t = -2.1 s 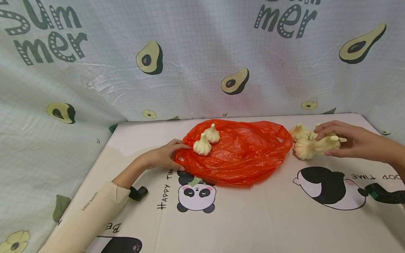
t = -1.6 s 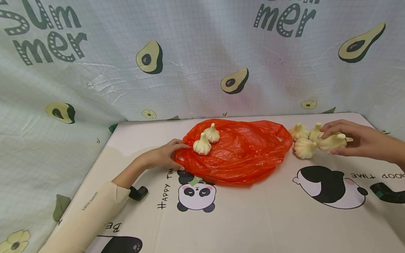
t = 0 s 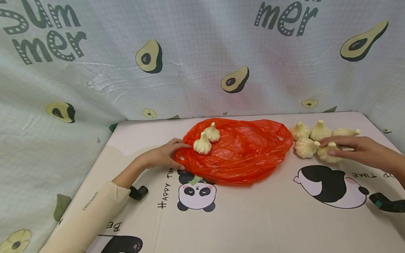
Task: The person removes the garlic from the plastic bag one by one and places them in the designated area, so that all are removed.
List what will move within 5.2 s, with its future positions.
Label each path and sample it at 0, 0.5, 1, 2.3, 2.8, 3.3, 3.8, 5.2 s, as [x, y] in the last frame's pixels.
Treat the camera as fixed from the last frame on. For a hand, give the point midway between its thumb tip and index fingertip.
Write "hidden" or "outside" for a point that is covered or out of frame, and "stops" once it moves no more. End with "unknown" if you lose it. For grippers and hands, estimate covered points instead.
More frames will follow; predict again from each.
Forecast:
right hand: [321, 149] [320, 153] [324, 155] [327, 147] [328, 137] [310, 139] [287, 145] [233, 132]

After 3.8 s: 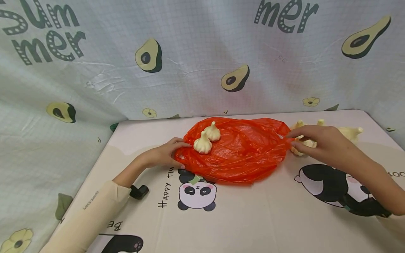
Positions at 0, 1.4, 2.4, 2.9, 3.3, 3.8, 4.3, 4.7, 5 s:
white garlic bulb: [212, 132] [212, 132] [212, 132] [213, 133] [213, 133] [217, 135] [220, 135] [227, 135] [238, 137]
right hand: [287, 144] [233, 131] [208, 129] [207, 133] [206, 133] [211, 138] [214, 138] [220, 138] [231, 140]

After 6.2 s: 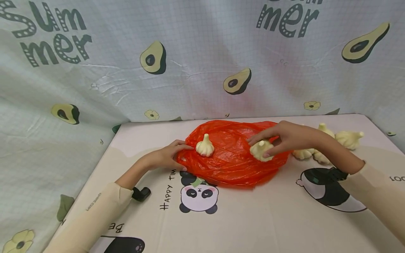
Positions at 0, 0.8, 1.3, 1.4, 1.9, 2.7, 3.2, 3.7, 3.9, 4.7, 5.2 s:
white garlic bulb: [262, 150] [285, 158] [306, 160] [311, 160] [326, 162] [348, 162] [356, 160] [361, 159] [362, 159] [355, 161] [351, 162]
right hand: [254, 152] [277, 157] [298, 157] [302, 157] [317, 158] [339, 157] [348, 154] [351, 152] [352, 153] [346, 155] [343, 156]

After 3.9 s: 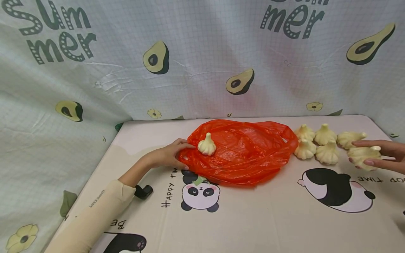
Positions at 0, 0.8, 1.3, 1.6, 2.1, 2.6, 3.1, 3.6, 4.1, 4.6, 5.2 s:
white garlic bulb: [364, 157] [358, 159] [354, 161] [353, 160] [353, 156] stops
right hand: [355, 152] [348, 155] [345, 156] [349, 155] [348, 153] [355, 140] [332, 136] [302, 137] [271, 140] [249, 138] [226, 137]

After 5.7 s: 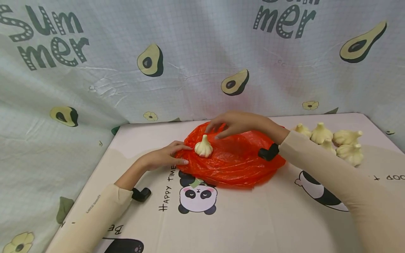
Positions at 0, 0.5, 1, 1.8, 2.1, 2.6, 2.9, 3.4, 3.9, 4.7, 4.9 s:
white garlic bulb: [203, 147] [203, 147] [204, 148] [205, 148] [208, 144] [212, 144] [222, 144] [234, 144] [247, 143] [266, 141] [271, 141]
right hand: [209, 137] [200, 139] [197, 143] [199, 151] [201, 148] [207, 147] [215, 147] [226, 149] [240, 147] [259, 145] [263, 145]

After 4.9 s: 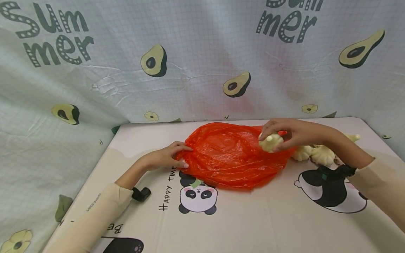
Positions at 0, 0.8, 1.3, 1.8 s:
white garlic bulb: [271, 143] [290, 146] [297, 149] hidden
right hand: [264, 146] [283, 150] [290, 152] unknown

